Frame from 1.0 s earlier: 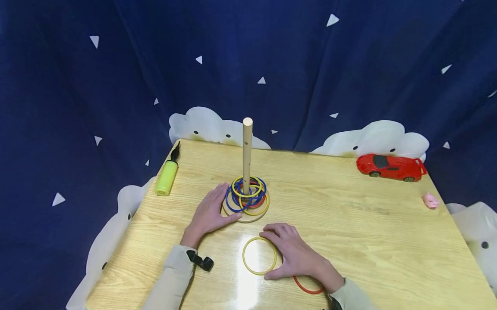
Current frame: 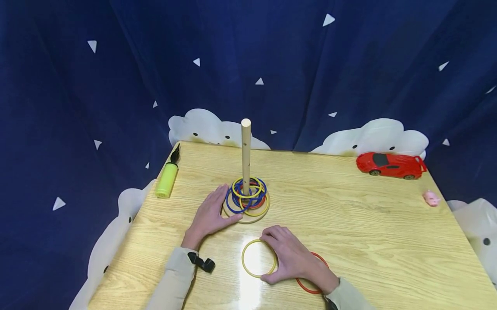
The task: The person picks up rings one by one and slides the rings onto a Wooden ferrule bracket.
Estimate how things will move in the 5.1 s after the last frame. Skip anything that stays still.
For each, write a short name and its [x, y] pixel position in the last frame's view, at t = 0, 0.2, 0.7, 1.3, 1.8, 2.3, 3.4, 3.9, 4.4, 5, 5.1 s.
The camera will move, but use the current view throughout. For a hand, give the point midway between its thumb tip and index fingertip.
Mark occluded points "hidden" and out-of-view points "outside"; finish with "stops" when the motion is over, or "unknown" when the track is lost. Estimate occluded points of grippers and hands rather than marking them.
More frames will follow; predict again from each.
yellow plastic ring: [259, 258] [262, 255] [268, 230] [281, 155] [260, 129] [256, 155] [251, 198] [247, 200] stops
right hand: [263, 258] [265, 254] [273, 229] [286, 158] [267, 132] [263, 157] [256, 198] [273, 219] [300, 240] [310, 259] [311, 258]

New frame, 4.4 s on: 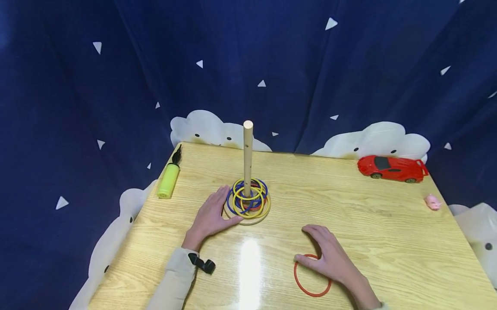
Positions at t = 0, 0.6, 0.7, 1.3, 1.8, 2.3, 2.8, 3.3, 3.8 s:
red plastic ring: [312, 275] [312, 275] [312, 275] [312, 275] [315, 274] [311, 265] [304, 245] [288, 204] [272, 153]
right hand: [301, 242] [311, 261] [311, 260] [312, 272] [312, 272] [310, 264] [303, 245] [289, 204] [273, 153]

